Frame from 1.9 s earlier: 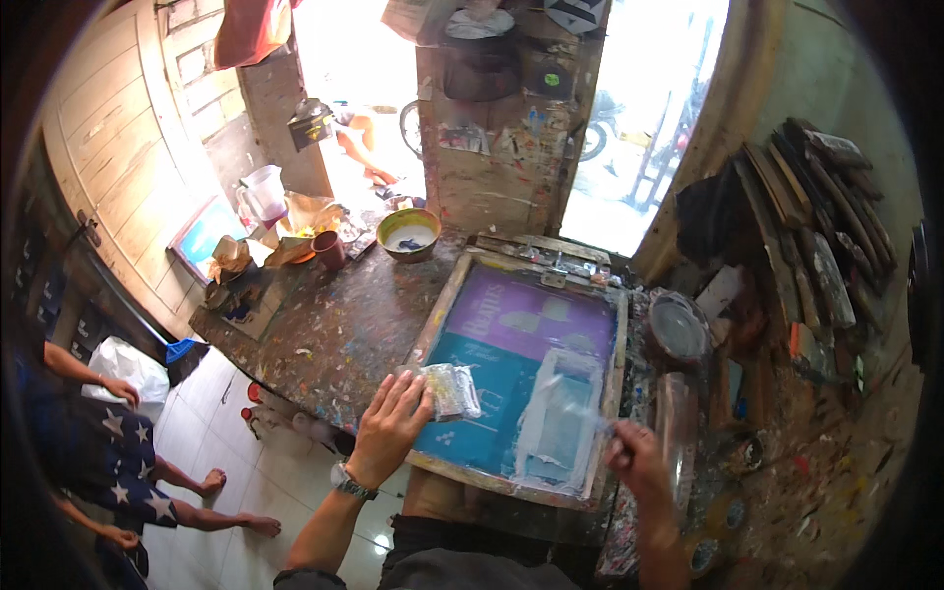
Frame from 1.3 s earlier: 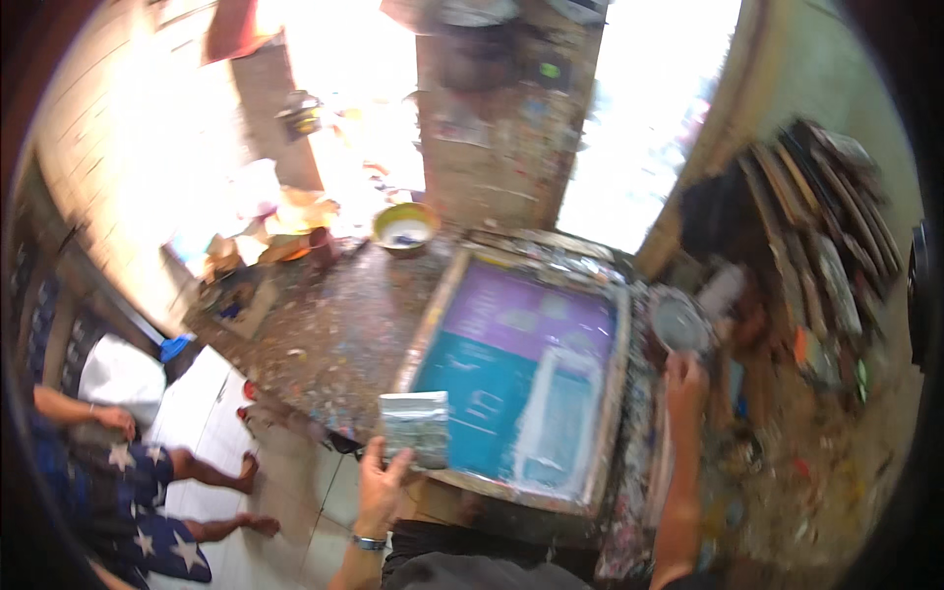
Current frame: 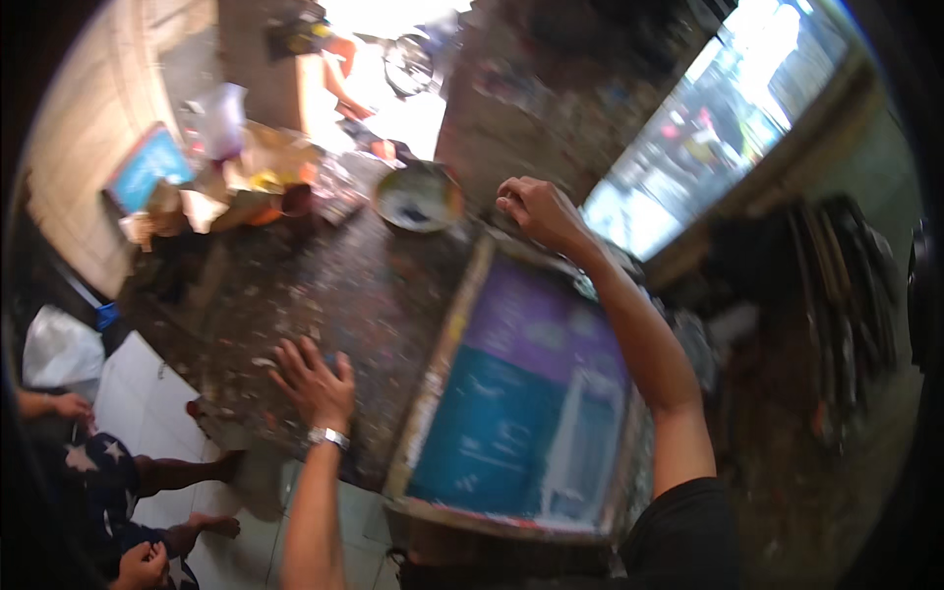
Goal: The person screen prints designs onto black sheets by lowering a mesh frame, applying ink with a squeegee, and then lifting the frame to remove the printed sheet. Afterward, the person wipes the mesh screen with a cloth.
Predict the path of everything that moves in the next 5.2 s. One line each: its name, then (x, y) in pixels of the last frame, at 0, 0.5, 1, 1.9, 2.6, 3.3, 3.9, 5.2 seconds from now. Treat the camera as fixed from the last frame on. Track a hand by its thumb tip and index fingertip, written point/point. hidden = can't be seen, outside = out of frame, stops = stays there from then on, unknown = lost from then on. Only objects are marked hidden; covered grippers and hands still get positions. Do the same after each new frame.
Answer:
clear plastic masking film: (581, 445) (583, 447) (584, 437) (588, 448) (584, 462) outside outside outside
right hand: (507, 206)/(508, 200) (630, 378)/(627, 363) (627, 361)/(628, 355) (618, 384)/(615, 382) (588, 511)/(588, 504) outside (847, 469)/(846, 463) outside

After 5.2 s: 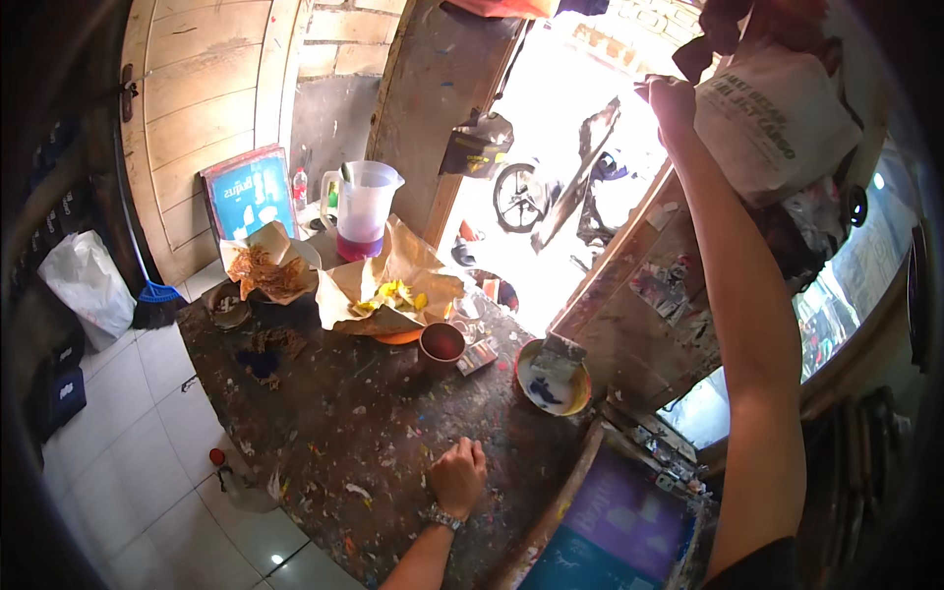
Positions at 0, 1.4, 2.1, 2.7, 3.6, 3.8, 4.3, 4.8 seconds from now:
dark blue cloth: (544, 391) hidden (554, 390) (551, 387) (540, 372) (541, 368) (653, 456) (662, 589)
left hand: (481, 444)/(471, 454) (481, 439)/(473, 447) (487, 439)/(477, 445) (485, 440)/(475, 446) (484, 442)/(472, 448) (481, 442)/(469, 446) (468, 435)/(456, 440) outside
right hand: (651, 83)/(642, 86) (541, 384)/(546, 384) (550, 379)/(554, 377) (547, 401)/(549, 392) (526, 367)/(549, 382) (529, 361)/(545, 372) (646, 430)/(634, 454) (643, 588)/(646, 586)

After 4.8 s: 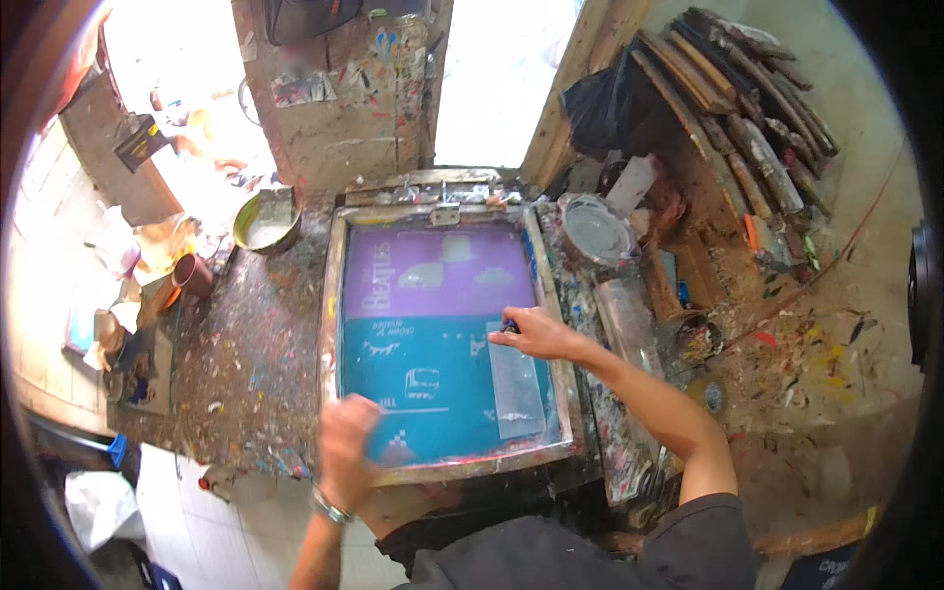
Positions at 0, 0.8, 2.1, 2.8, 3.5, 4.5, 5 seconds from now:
dark blue cloth: (509, 326) (487, 346) (538, 410) (509, 366) (528, 387) (545, 411) (515, 339)
left hand: (386, 433)/(364, 402) (417, 472)/(403, 457) (435, 479)/(405, 460) (427, 477)/(403, 461) (431, 481)/(399, 462) stops
right hand: (493, 334)/(511, 327) (508, 351)/(486, 341) (562, 416)/(543, 413) (521, 382)/(503, 379) (547, 397)/(532, 400) (557, 408)/(543, 403) (519, 359)/(505, 349)

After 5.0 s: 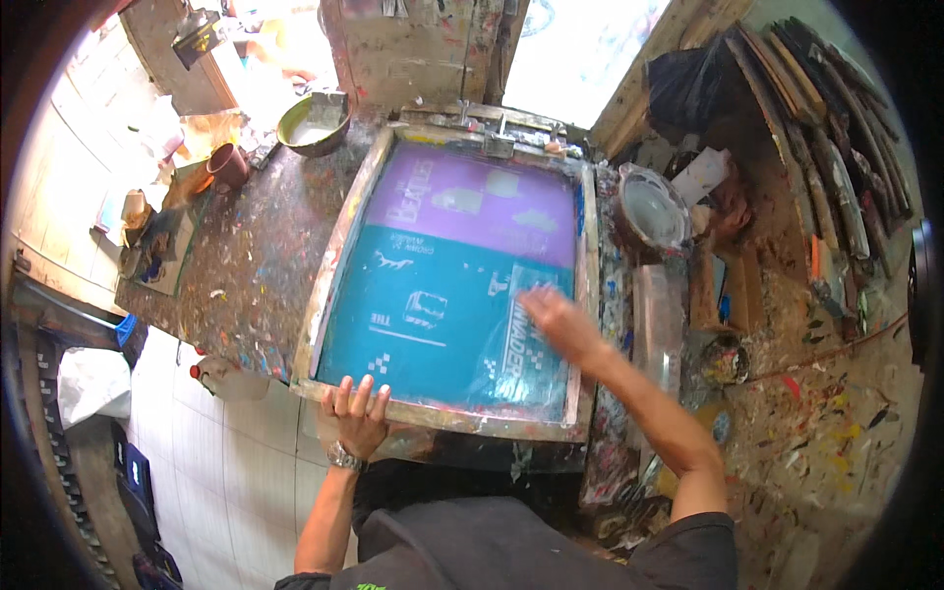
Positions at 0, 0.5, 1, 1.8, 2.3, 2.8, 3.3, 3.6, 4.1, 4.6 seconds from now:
dark blue cloth: (537, 298) (492, 310) (501, 297) (523, 316) (512, 394) (535, 286) (610, 375) (675, 398) (510, 318) (559, 254)
wooden screen printing frame with teal and purple mesh: (457, 277) (457, 277) (457, 277) (457, 277) (457, 277) (457, 277) (463, 270) (479, 227) (513, 17) (519, 9)
left hand: (409, 422)/(385, 391) (409, 419)/(384, 389) (411, 422)/(387, 389) (412, 424)/(385, 384) (412, 424)/(385, 384) (411, 422)/(387, 385) (407, 416)/(389, 384) (386, 345)/(332, 265) outside outside
right hand: (536, 320)/(524, 305) (519, 324)/(507, 301) (523, 305)/(507, 282) (526, 328)/(525, 327) (517, 381)/(513, 380) (535, 296)/(529, 294) (620, 375)/(615, 361) (688, 390)/(686, 377) (482, 346)/(492, 321) (561, 264)/(571, 245)

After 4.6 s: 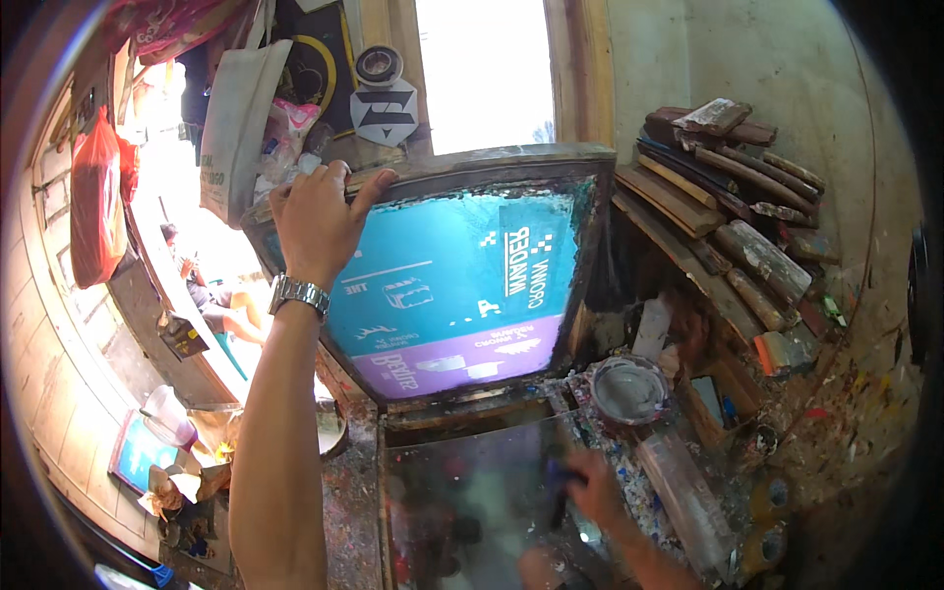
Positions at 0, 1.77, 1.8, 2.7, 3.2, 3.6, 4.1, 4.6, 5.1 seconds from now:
dark blue cloth: (561, 479) (498, 296) (502, 293) (522, 213) (523, 259) (486, 317) (508, 226) (545, 235) (526, 337)
left hand: (388, 176)/(339, 183) (384, 185)/(335, 191) (384, 185)/(335, 191) (377, 186)/(326, 194) (378, 184)/(329, 192) (384, 185)/(334, 195) (379, 186)/(329, 197) stops
right hand: (565, 486)/(566, 467) (515, 301)/(502, 284) (520, 292)/(509, 274) (516, 238)/(521, 218) (530, 274)/(530, 253) (501, 322)/(495, 314) (521, 238)/(521, 227) (545, 251)/(548, 236) (535, 334)/(534, 328)

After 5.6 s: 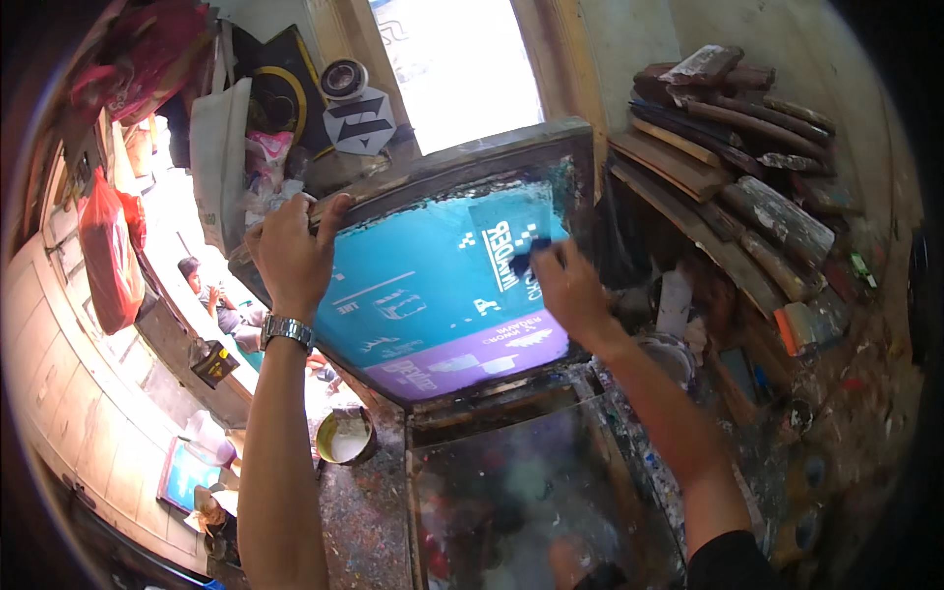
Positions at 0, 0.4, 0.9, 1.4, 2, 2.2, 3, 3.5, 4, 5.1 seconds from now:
dark blue cloth: (528, 260) (538, 264) (548, 323) (517, 259) (574, 241) (508, 228) (482, 307) (491, 260) (514, 348) (601, 331)
wooden screen printing frame with teal and purple mesh: (435, 280) (426, 287) (428, 288) (426, 296) (422, 297) (427, 293) (426, 297) (420, 303) (427, 304) (433, 298)
left hand: (346, 200)/(310, 217) (338, 206)/(304, 220) (352, 205)/(311, 217) (350, 207)/(310, 220) (348, 210)/(309, 223) (354, 209)/(315, 221) (353, 211)/(313, 226) (353, 216)/(311, 232) stops
right hand: (544, 268)/(542, 262) (545, 271)/(547, 264) (560, 315)/(561, 311) (530, 265)/(527, 253) (584, 236)/(590, 220) (513, 235)/(512, 221) (489, 300)/(488, 293) (498, 253)/(500, 246) (521, 346)/(522, 335) (615, 324)/(618, 300)

